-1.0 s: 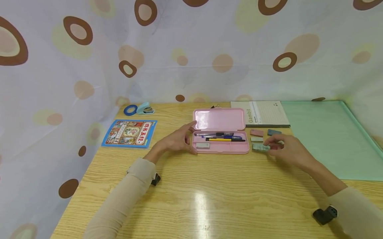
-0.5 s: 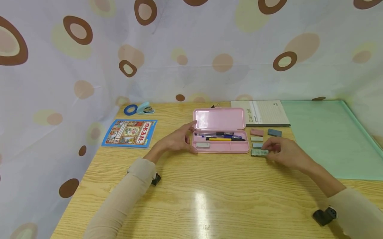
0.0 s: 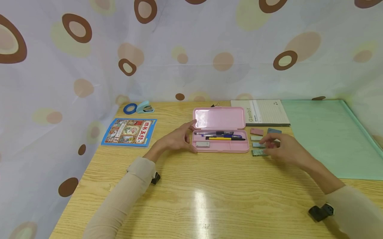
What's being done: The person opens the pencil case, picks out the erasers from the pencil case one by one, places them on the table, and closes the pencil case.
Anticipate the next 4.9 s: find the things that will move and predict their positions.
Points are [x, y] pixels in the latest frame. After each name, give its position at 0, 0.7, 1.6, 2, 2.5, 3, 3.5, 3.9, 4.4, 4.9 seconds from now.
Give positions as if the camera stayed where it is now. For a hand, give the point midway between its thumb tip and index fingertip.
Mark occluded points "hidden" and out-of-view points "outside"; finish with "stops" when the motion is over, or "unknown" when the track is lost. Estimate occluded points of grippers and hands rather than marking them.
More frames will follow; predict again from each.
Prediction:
white eraser: [203, 144] [203, 144] [202, 145] [202, 145] [202, 146] [224, 136] [264, 141] [280, 153] [279, 155] [282, 155]
right hand: [263, 146] [225, 139] [210, 145] [210, 144] [210, 144] [232, 134] [271, 139] [286, 149] [285, 150] [281, 137]

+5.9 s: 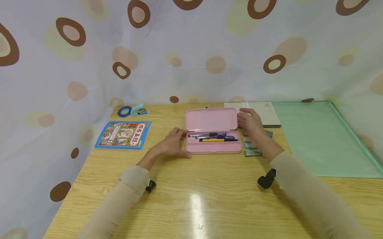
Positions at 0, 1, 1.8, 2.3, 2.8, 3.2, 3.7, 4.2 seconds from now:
left hand: [195, 143] [195, 143] [195, 143] [195, 143] [180, 138] [154, 127] [138, 129] [137, 130]
right hand: [242, 111] [227, 135] [221, 146] [222, 146] [257, 142] [302, 125] [311, 127] [305, 129]

